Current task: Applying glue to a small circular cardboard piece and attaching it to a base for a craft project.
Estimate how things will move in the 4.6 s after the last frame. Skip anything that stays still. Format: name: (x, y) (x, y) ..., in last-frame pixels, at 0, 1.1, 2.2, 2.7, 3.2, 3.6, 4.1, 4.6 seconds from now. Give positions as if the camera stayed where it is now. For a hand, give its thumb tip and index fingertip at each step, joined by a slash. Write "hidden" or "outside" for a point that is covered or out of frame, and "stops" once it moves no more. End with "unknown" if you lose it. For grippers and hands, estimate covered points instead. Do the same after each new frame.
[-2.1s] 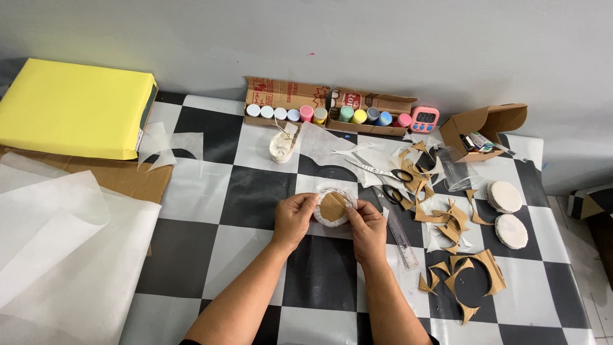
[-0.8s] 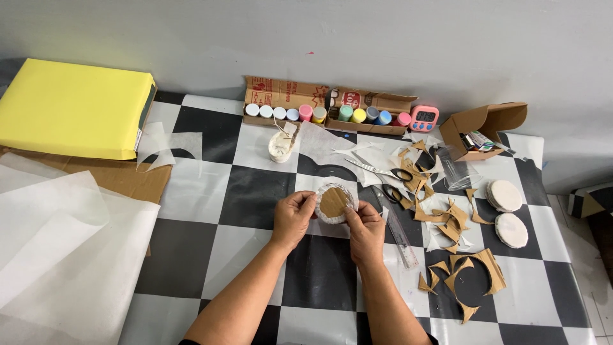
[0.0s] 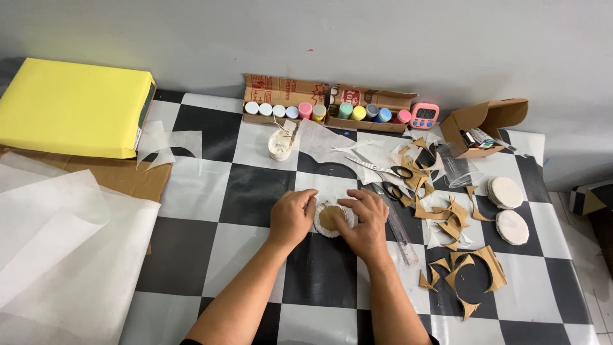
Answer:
left hand: (313, 199)/(317, 194) (318, 214)/(332, 188) (322, 215)/(332, 192) (325, 217)/(336, 190) (325, 220)/(339, 196) (324, 220)/(341, 196) (324, 219)/(341, 194) (319, 202)/(322, 177)
right hand: (335, 212)/(338, 203) (326, 236)/(334, 194) (327, 233)/(330, 202) (330, 234)/(333, 207) (326, 230)/(331, 201) (327, 233)/(331, 203) (323, 236)/(331, 204) (330, 232)/(331, 200)

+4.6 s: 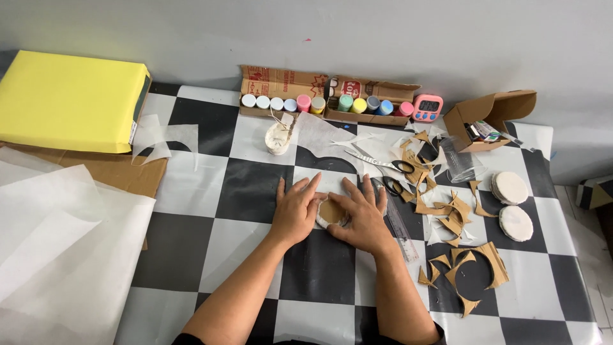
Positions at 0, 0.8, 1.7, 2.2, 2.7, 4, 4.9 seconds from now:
cardboard disc with white paper rim: (331, 212) (334, 214) (336, 211) (335, 212) (333, 210) (324, 184) (322, 185)
left hand: (317, 200)/(321, 173) (324, 216)/(340, 184) (319, 203)/(318, 181) (314, 202)/(316, 176) (315, 203)/(318, 176) (316, 192)/(315, 181) (321, 190)/(320, 185)
right hand: (329, 230)/(330, 197) (328, 230)/(331, 199) (339, 230)/(344, 185) (334, 237)/(335, 188) (333, 233)/(329, 185) (336, 198)/(335, 199) (339, 196)/(336, 198)

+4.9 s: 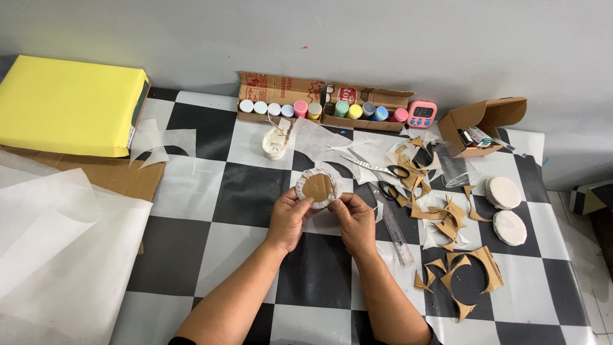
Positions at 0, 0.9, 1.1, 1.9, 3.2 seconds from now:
cardboard disc with white paper rim: (318, 188) (326, 194) stops
left hand: (317, 193)/(316, 188) (322, 203)/(324, 194) (322, 203)/(326, 195) (326, 203)/(328, 202) (330, 195)/(327, 204)

